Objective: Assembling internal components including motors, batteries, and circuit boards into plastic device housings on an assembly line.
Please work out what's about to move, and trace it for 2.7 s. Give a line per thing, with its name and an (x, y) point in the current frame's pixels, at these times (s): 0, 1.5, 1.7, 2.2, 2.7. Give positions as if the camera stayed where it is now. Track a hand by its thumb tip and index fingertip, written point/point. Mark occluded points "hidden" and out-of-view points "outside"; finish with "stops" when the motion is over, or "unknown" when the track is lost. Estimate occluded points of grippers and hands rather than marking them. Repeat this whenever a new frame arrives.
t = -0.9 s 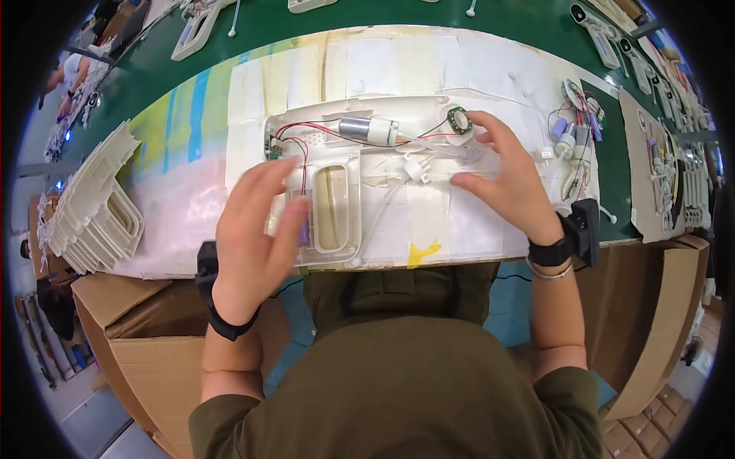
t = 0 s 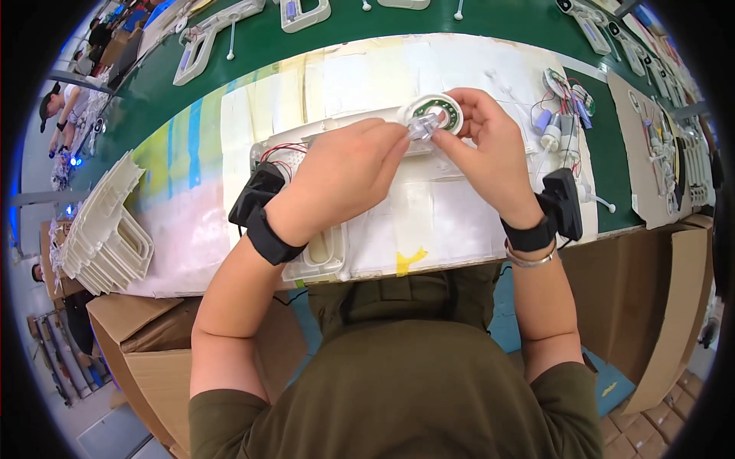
left hand: (401, 150)/(398, 139) (326, 186)/(315, 125) (326, 186)/(314, 126) (331, 188)/(318, 129) (331, 194)/(318, 132)
right hand: (433, 133)/(440, 102) (426, 123)/(451, 129) (422, 115)/(444, 120) (429, 124)/(452, 129) (418, 156)/(428, 127)

